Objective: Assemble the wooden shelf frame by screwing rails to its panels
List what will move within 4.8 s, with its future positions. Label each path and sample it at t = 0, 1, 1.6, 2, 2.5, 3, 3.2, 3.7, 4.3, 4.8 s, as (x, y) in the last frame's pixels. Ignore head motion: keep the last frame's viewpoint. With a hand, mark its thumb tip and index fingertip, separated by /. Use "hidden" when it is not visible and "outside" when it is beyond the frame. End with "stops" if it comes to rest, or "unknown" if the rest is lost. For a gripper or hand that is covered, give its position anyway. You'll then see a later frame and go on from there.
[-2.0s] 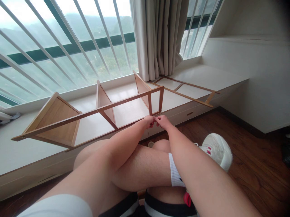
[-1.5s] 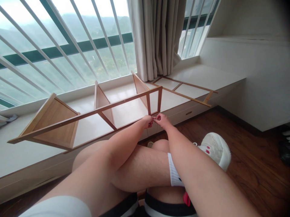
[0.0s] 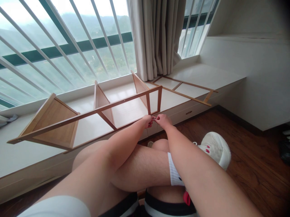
left hand: (155, 115)/(155, 118) (155, 116)/(155, 119) (151, 119)/(149, 119) (148, 116)/(147, 114) (149, 116)/(150, 114) stops

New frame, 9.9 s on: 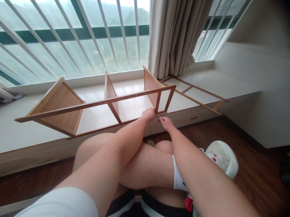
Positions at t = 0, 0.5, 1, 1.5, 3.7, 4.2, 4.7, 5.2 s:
small metal hex key: (159, 118) (159, 118) (163, 113) (160, 114) hidden hidden (106, 122) outside
left hand: (157, 115)/(157, 113) (157, 115)/(157, 112) (156, 115)/(156, 114) (157, 115)/(155, 115) (5, 207)/(28, 197) outside outside outside
right hand: (158, 119)/(160, 122) (158, 118)/(157, 123) (162, 113)/(161, 117) (162, 109)/(161, 114) unknown

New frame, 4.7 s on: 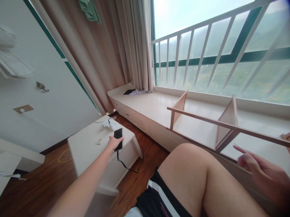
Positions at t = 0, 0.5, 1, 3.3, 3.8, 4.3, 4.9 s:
small metal hex key: (240, 148) (138, 149) (142, 149) hidden hidden hidden outside
black smartphone with cable: (118, 139) (131, 151) (133, 151) (115, 141) (121, 138) stops
left hand: (124, 137)/(116, 136) (140, 151)/(132, 139) (142, 152)/(134, 138) (121, 139)/(114, 132) (181, 145)/(182, 142) (239, 161)/(225, 160) (210, 146)/(207, 146)
right hand: (240, 156)/(233, 155) (140, 156)/(135, 146) (144, 157)/(140, 145) unknown

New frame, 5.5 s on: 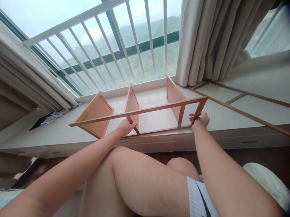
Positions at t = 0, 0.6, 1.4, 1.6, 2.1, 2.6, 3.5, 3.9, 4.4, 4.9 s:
wooden shelf frame with three panels: (132, 110) (131, 111) (124, 105) (122, 104) (118, 94) (122, 96) (121, 102) stops
small metal hex key: hidden hidden hidden hidden hidden (188, 101) (175, 107) (175, 108) (175, 110) (174, 111)
left hand: (137, 122)/(134, 127) (132, 142)/(132, 134) (120, 135)/(120, 133) (118, 133)/(120, 131) (106, 113)/(109, 110) (102, 96)/(105, 95) (102, 95)/(100, 91) (104, 89)/(108, 88) (99, 90)/(104, 90) (100, 91)/(102, 89)
right hand: (200, 113)/(197, 113) (199, 116)/(196, 117) (198, 103)/(195, 106) (202, 96)/(196, 101) (217, 93)/(210, 99) (189, 104)/(182, 107) (176, 110)/(169, 112) (174, 112)/(169, 114) (174, 113)/(169, 115) (172, 114)/(167, 116)

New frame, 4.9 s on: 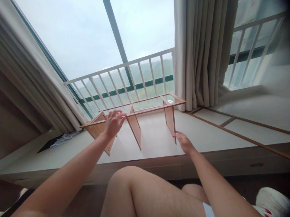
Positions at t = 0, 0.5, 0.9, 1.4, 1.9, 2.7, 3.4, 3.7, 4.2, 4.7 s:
wooden shelf frame with three panels: (134, 125) (135, 124) (135, 124) (134, 120) (134, 118) (135, 118) (137, 120) (137, 121) (139, 124) (141, 128)
small metal hex key: (178, 132) (179, 139) hidden hidden hidden hidden hidden hidden hidden hidden
left hand: (125, 117)/(126, 116) (141, 143)/(135, 148) (141, 144)/(139, 149) (137, 140)/(138, 145) (135, 136)/(136, 140) (135, 133)/(134, 138) (134, 131)/(130, 136) (134, 131)/(131, 136) (135, 130)/(132, 134) (137, 129)/(134, 133)
right hand: (177, 135)/(172, 137) (174, 143)/(172, 143) (173, 141)/(171, 141) (173, 137)/(171, 135) (174, 133)/(172, 131) (174, 131)/(172, 130) (174, 129)/(172, 129) (175, 129)/(172, 129) (175, 127)/(173, 128) (177, 126)/(175, 127)

